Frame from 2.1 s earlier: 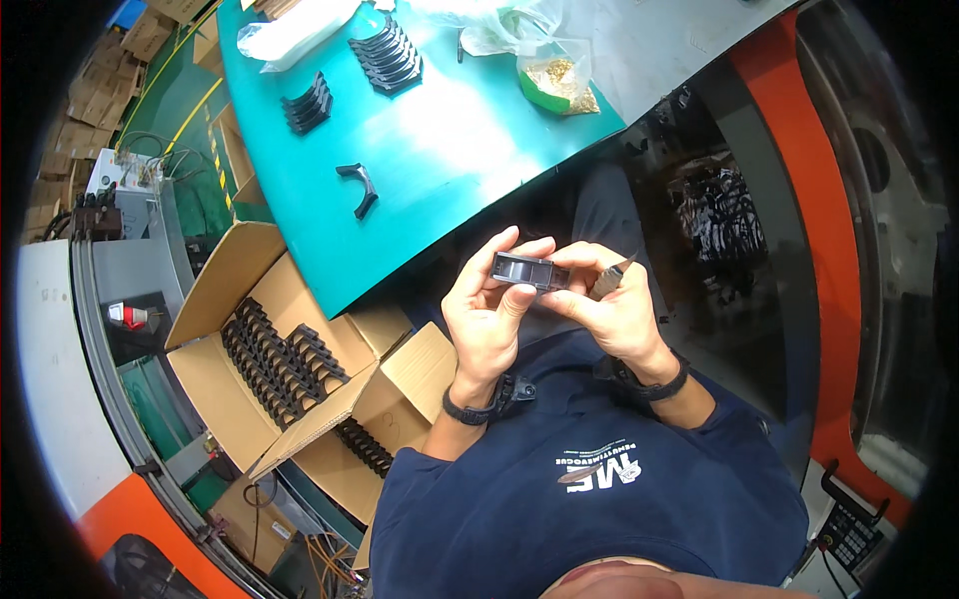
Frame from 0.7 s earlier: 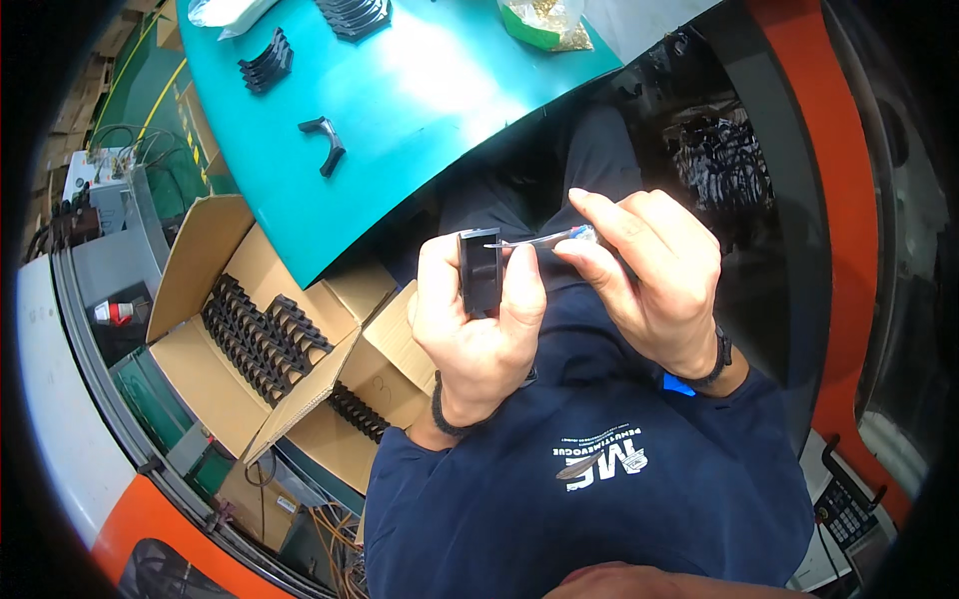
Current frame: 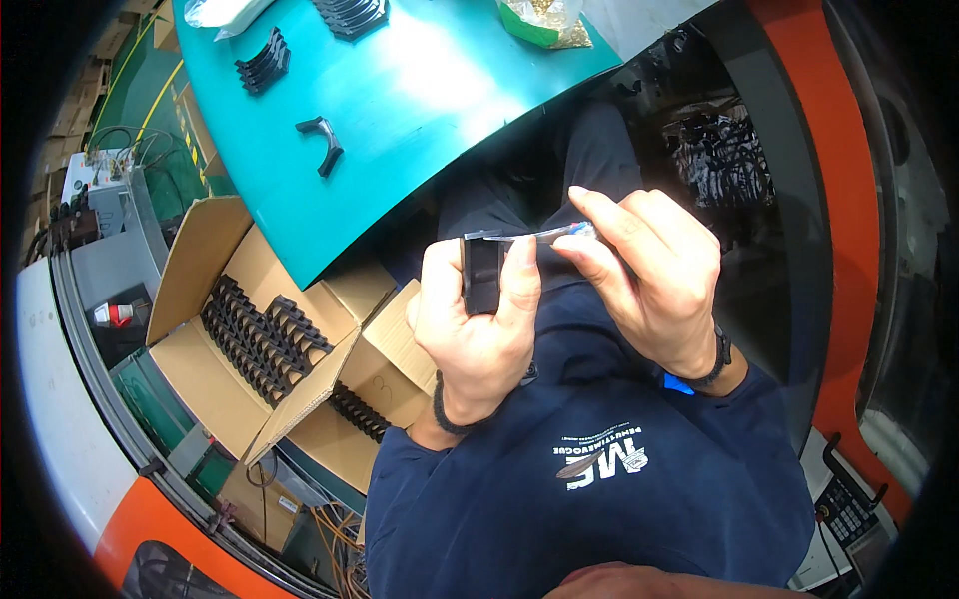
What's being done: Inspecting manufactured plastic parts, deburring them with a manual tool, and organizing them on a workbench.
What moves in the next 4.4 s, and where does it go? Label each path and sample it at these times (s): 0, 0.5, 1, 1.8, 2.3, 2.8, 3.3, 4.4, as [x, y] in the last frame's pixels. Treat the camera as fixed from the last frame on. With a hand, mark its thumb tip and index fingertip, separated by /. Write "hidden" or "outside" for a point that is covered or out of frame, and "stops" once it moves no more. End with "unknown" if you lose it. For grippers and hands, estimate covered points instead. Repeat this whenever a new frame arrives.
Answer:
black curved plastic part: [481, 273] [443, 213] [284, 88] [272, 89] stops
black curved plastic part: [327, 141] [327, 141] [327, 141] [354, 133] [585, 219] [555, 219] [548, 238] [548, 237]
deburring knife: [557, 232] [619, 209] [611, 211] [590, 194] [643, 197] [650, 196] [630, 213] [603, 217]
left hand: [530, 245]/[496, 252] [469, 189]/[477, 213] [301, 105]/[292, 93] [369, 146]/[355, 146] [540, 233]/[513, 174] [528, 238]/[478, 167] [509, 219]/[502, 188] [557, 260]/[539, 230]
right hand: [567, 244]/[585, 193] [618, 215]/[631, 190] [621, 214]/[626, 200] [590, 204]/[593, 188] [581, 210]/[575, 198] [590, 212]/[578, 178] [580, 236]/[551, 223] [570, 213]/[550, 227]

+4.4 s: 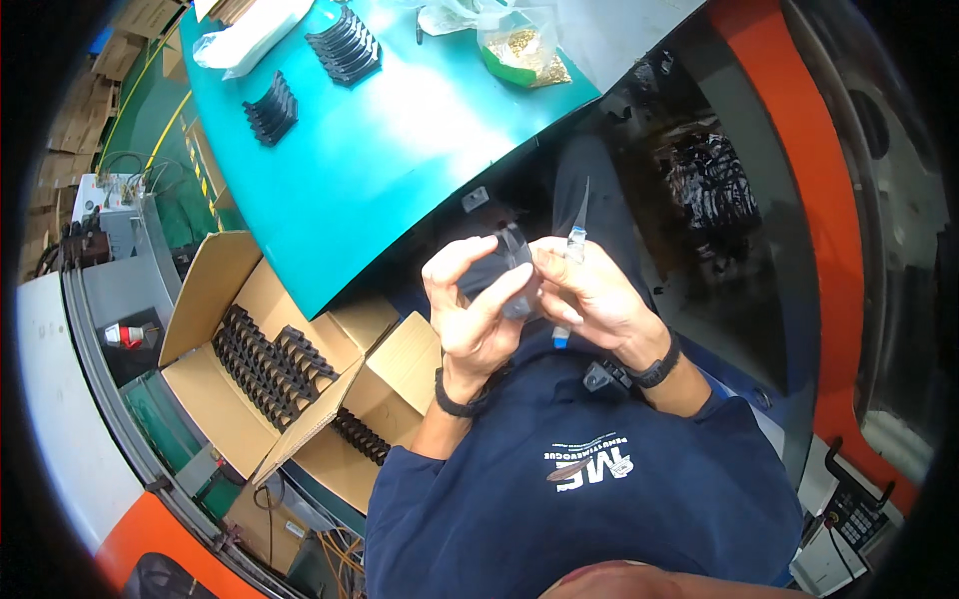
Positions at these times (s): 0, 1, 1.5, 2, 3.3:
black curved plastic part: [517, 270] [458, 293] [456, 292] [433, 278] [285, 131]
deburring knife: [575, 247] [506, 266] [505, 265] [525, 242] [476, 107]
left hand: [534, 289]/[515, 263] [485, 271]/[475, 277] [487, 267]/[474, 277] [408, 252]/[453, 288] [294, 136]/[277, 127]
right hand: [543, 246]/[527, 259] [518, 276]/[530, 240] [514, 278]/[530, 242] [540, 249]/[549, 227] [481, 109]/[486, 92]

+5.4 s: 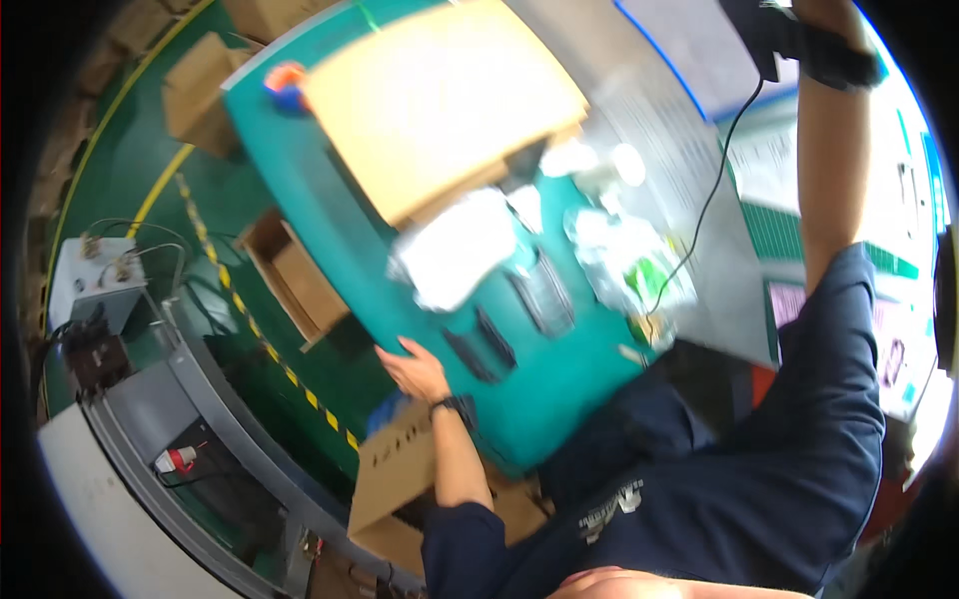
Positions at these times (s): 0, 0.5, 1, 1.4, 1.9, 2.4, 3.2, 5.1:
black pen: hidden [323, 32] [318, 18] [314, 7] outside [647, 208] hidden [592, 278]
left hand: [403, 339]/[377, 346] [408, 345]/[382, 352] [416, 358]/[385, 362] [418, 358]/[386, 362] [412, 349]/[384, 354] [400, 337]/[376, 345] [383, 329]/[362, 339] [543, 252]/[541, 242]

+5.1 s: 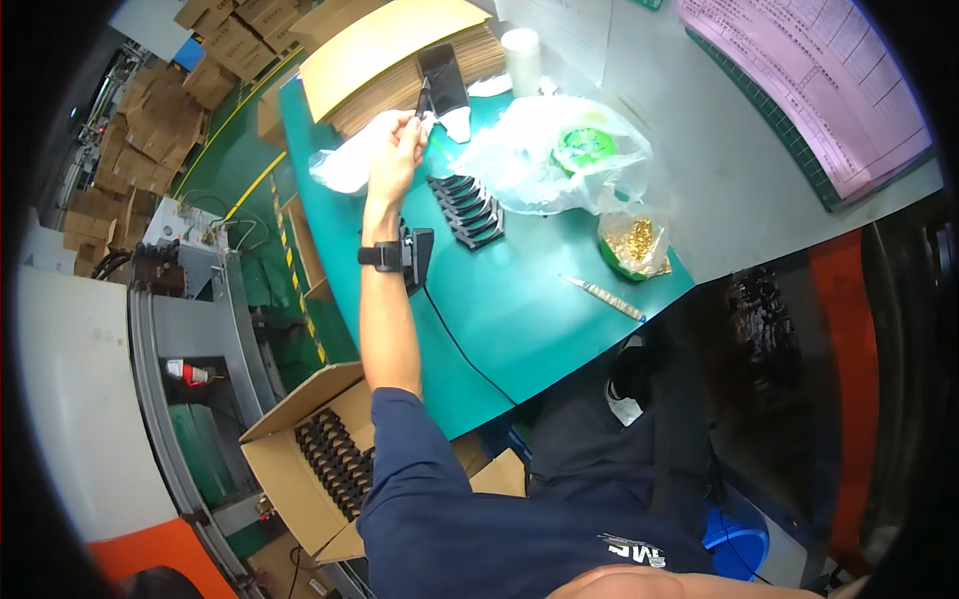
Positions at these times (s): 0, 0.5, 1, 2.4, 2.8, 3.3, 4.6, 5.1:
black pen: [421, 103] [433, 140] hidden hidden hidden hidden hidden hidden
left hand: [420, 122]/[426, 119] [431, 161]/[426, 145] [804, 365]/[810, 339] [862, 298]/[867, 261] [889, 369]/[886, 361] unknown

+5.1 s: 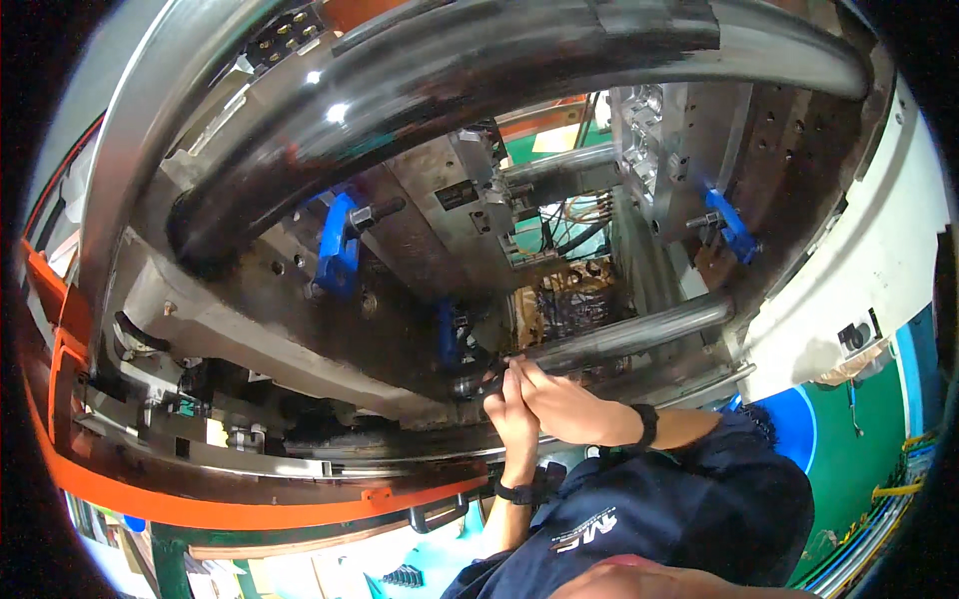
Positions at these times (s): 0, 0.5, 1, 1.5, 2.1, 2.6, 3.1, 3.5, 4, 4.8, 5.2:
black curved plastic part: [501, 377] [471, 492] [455, 525] [465, 593] outside outside outside outside hidden hidden hidden
black curved plastic part: hidden [495, 130] [502, 114] [533, 432] [446, 598] [444, 598] [444, 598] hidden hidden hidden hidden
small brass inserts: hidden hidden hidden hidden hidden hidden hidden [438, 521] [479, 437] [608, 108] hidden
left hand: [506, 375]/[523, 369] [480, 473]/[480, 469] [469, 525]/[464, 523] [479, 587]/[477, 593] outside [446, 517]/[442, 512] [451, 517]/[451, 514] [437, 525]/[436, 519] [535, 529]/[545, 513] [606, 116]/[608, 112] [598, 76]/[595, 77]
right hand: [527, 405]/[515, 374] [497, 142]/[497, 127] [493, 127]/[485, 115] [559, 368]/[548, 361] [474, 573]/[483, 570] [560, 492]/[561, 492] [647, 456]/[645, 456] [583, 477]/[581, 475] [530, 489]/[503, 509] [700, 361]/[676, 372] [715, 388]/[694, 394]

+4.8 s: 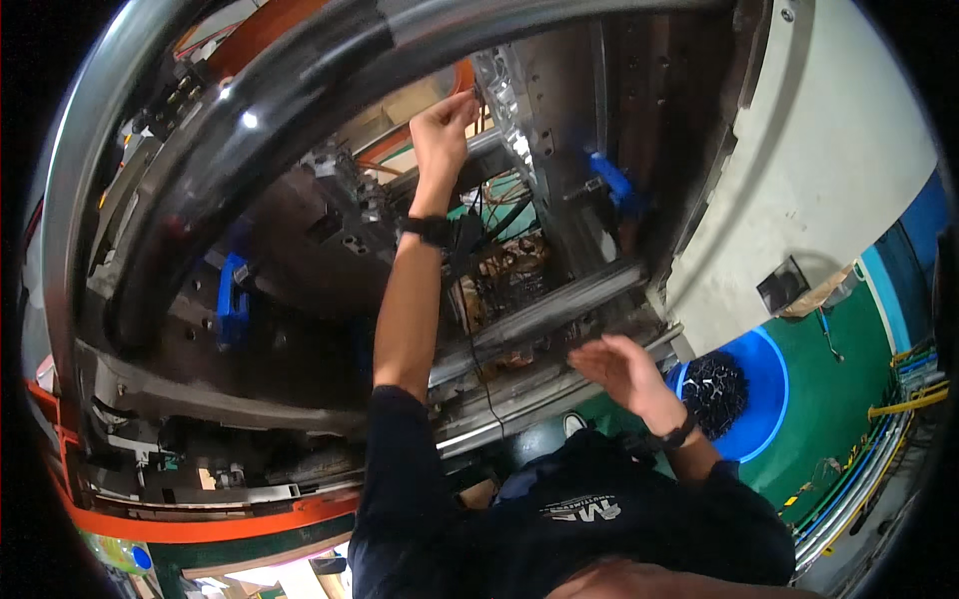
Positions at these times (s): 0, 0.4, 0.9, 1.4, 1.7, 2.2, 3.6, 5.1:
small brass inserts: [475, 94] hidden hidden hidden hidden [481, 70] [487, 100] [491, 66]
left hand: [472, 104]/[477, 98] [477, 59]/[476, 61] [475, 54]/[478, 55] [480, 53]/[481, 54] [474, 53]/[473, 54] [476, 68]/[482, 66] [491, 105]/[496, 108] [492, 94]/[493, 66]
right hand: [615, 332]/[591, 346] [648, 353]/[627, 362] [645, 344]/[626, 355] [649, 345]/[632, 355] [648, 346]/[631, 356] [641, 340]/[623, 350] [613, 288]/[592, 298] [625, 310]/[606, 320]

